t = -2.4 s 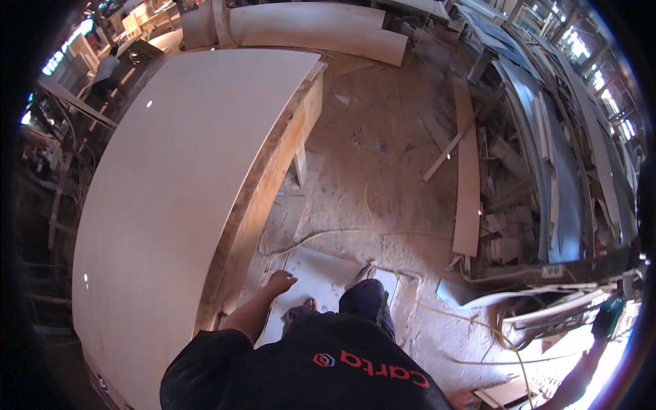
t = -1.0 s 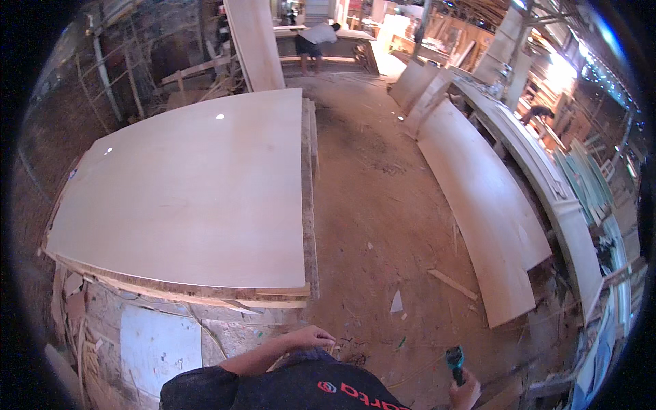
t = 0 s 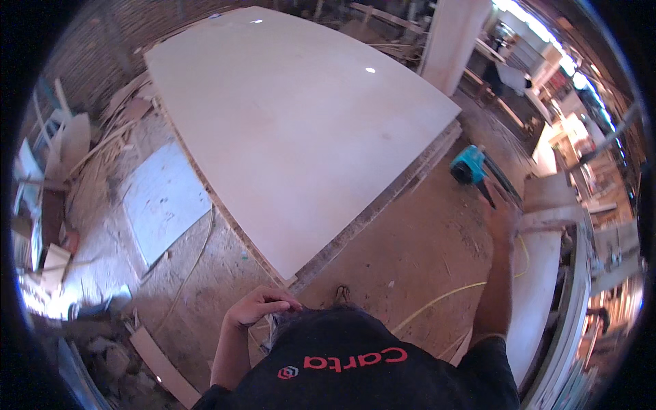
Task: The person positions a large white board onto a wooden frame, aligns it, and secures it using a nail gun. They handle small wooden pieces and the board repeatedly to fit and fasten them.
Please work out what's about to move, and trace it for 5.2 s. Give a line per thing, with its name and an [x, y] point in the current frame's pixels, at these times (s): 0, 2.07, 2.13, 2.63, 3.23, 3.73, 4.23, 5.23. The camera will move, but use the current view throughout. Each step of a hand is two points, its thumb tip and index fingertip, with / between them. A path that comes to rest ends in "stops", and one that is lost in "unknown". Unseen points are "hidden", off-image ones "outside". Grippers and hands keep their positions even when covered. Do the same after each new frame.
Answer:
teal pneumatic nail gun: [478, 174] [359, 143] stops
small wooden block: hidden [273, 268] [273, 268] [268, 264] [292, 279] [293, 279] [295, 279] [298, 277]
large white board: [292, 123] [292, 123] [292, 123] [292, 123] [300, 171] [298, 166] [300, 160] [284, 155]
left hand: [287, 310]/[295, 311] [261, 288]/[265, 291] [264, 285]/[268, 289] [265, 258]/[277, 256] [260, 253]/[271, 249] [260, 252]/[272, 248] [261, 253]/[273, 248] [267, 252]/[278, 248]
right hand: [483, 200]/[486, 180] [295, 289]/[313, 275] [297, 289]/[314, 276] [294, 286]/[307, 272] [314, 260]/[305, 252] [308, 245]/[301, 244] [311, 254]/[302, 246] [309, 245]/[306, 239]

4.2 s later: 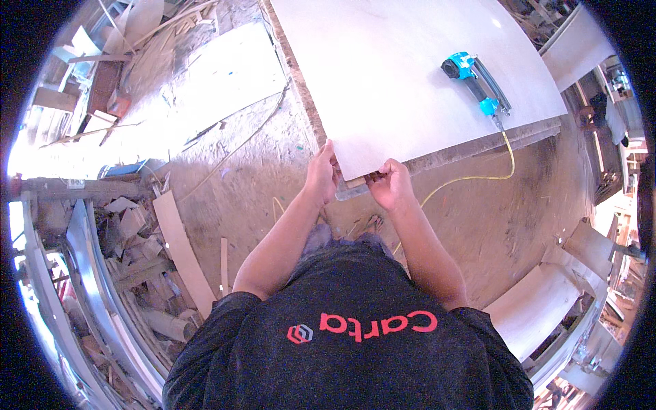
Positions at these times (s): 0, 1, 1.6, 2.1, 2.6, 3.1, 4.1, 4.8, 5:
large white board: [410, 67] [399, 54] [397, 57] [396, 56] [403, 58] [402, 63] [402, 59] [405, 62] [407, 65]

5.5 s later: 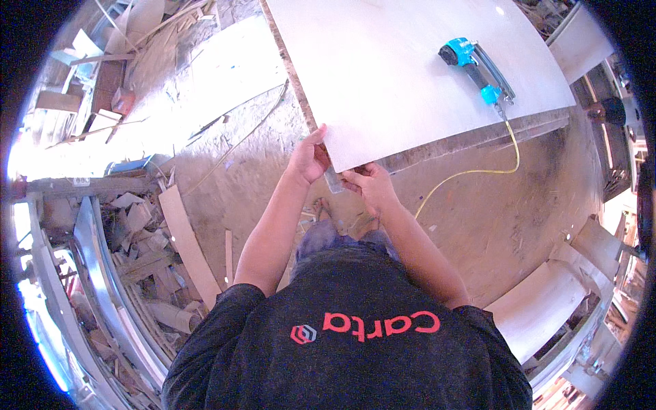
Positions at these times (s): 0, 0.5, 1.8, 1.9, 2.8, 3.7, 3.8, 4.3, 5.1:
small wooden block: [344, 174] [385, 212] [331, 164] [330, 163] [330, 164] [328, 164] [326, 163] [402, 201] [414, 96]
large white board: [400, 56] [375, 64] [367, 51] [368, 51] [366, 51] [369, 53] [367, 52] [381, 31] [388, 59]
left hand: [322, 126]/[333, 129] [326, 129]/[335, 128] [325, 125]/[342, 130] [325, 124]/[342, 130] [331, 127]/[346, 136] [331, 128]/[345, 136] [331, 127]/[344, 134] [335, 129]/[343, 132] [329, 131]/[335, 131]
right hand: [346, 172]/[346, 166] [372, 233]/[378, 214] [369, 166]/[354, 151] [368, 166]/[354, 150] [368, 167]/[354, 154] [366, 166]/[351, 153] [365, 167]/[351, 153] [399, 209]/[393, 198] [473, 78]/[483, 68]

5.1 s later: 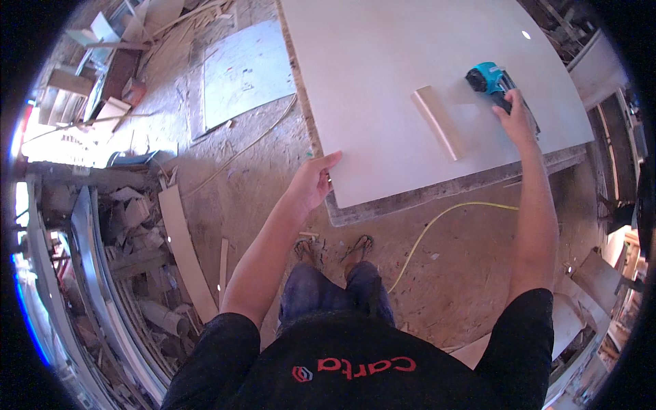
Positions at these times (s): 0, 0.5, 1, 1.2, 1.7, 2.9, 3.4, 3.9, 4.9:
teal pneumatic nail gun: [500, 90] [545, 151] [453, 145] [438, 144] [411, 145] [404, 151] [403, 161] [394, 167] [512, 317]
large white board: [410, 77] [433, 70] [423, 48] [412, 35] [399, 29] [394, 45] [405, 63] [418, 83] [429, 54]
left hand: [337, 154]/[344, 153] [355, 141]/[359, 142] [346, 128]/[352, 130] [342, 126]/[348, 126] [337, 128]/[338, 127] [337, 131]/[338, 129] [339, 127]/[345, 126] [340, 132]/[346, 131] [297, 138]/[303, 144]
right hand: [498, 106]/[509, 95] [553, 169]/[563, 157] [438, 158]/[454, 146] [414, 160]/[433, 151] [388, 160]/[411, 150] [383, 167]/[405, 152] [381, 161]/[406, 146] [381, 161]/[409, 147] [488, 311]/[498, 306]

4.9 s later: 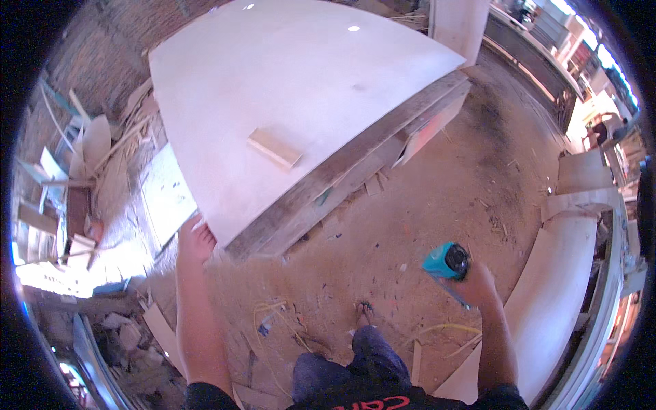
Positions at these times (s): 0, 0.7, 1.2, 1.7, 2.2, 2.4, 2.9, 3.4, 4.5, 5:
teal pneumatic nail gun: [449, 269] [469, 262] [493, 188] [480, 65] [467, 52] [467, 50] [422, 22] [395, 37] stops
small wooden block: [275, 149] [275, 149] [269, 147] [271, 161] [321, 94] [345, 76] [428, 84] [459, 84] [454, 81] [454, 81]
large white board: [282, 92] [282, 92] [282, 92] [282, 92] [282, 92] [282, 92] [282, 92] [282, 92] [330, 89] [324, 91]
left hand: [195, 215]/[207, 219] [246, 199]/[238, 202] [287, 156]/[261, 159] [284, 176]/[265, 183] [326, 111]/[308, 109] [349, 91]/[331, 90] [435, 94]/[420, 97] [463, 88]/[452, 92] [451, 86]/[446, 85] [451, 85]/[446, 84]
right hand: [444, 281]/[456, 270] [469, 266]/[472, 258] [495, 201]/[498, 194] [488, 79]/[487, 68] [475, 63]/[473, 52] [476, 60]/[473, 50] [428, 30]/[419, 22] [399, 44]/[390, 37] [436, 59]/[431, 65] [415, 51]/[413, 61]

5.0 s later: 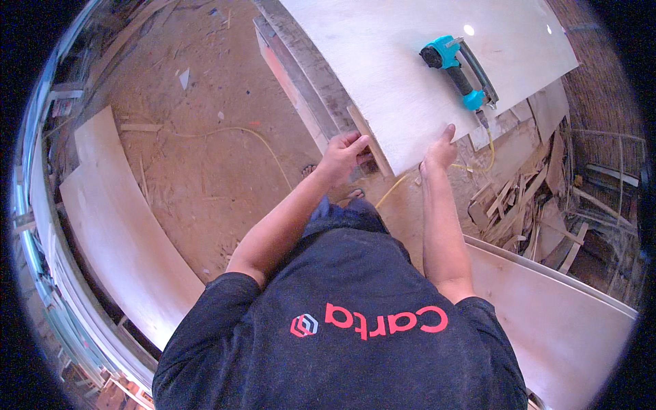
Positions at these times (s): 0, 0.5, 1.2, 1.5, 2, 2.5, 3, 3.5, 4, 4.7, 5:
small wooden block: [369, 139] [371, 139] [370, 143] [371, 142] [372, 143] [376, 152] [372, 153] [358, 152] [411, 194] [392, 175] [387, 171]
large white board: [425, 56] [426, 58] [422, 66] [424, 67] [426, 68] [422, 59] [403, 56] [367, 42] [349, 28] [381, 34] [387, 29]
left hand: [366, 136]/[375, 135] [369, 135]/[379, 134] [364, 136]/[378, 136] [367, 137]/[381, 136] [370, 136]/[383, 135] [375, 134]/[383, 134] [371, 131]/[375, 131] [362, 141]/[363, 143] [349, 115]/[342, 122] [363, 115]/[361, 120] [363, 113]/[362, 115]
right hand: [452, 125]/[441, 133] [452, 128]/[437, 141] [452, 131]/[438, 139] [453, 133]/[440, 138] [452, 133]/[437, 140] [447, 128]/[437, 135] [441, 124]/[437, 129] [371, 177]/[379, 160] [395, 209]/[402, 195] [413, 169]/[398, 155] [412, 166]/[396, 153]

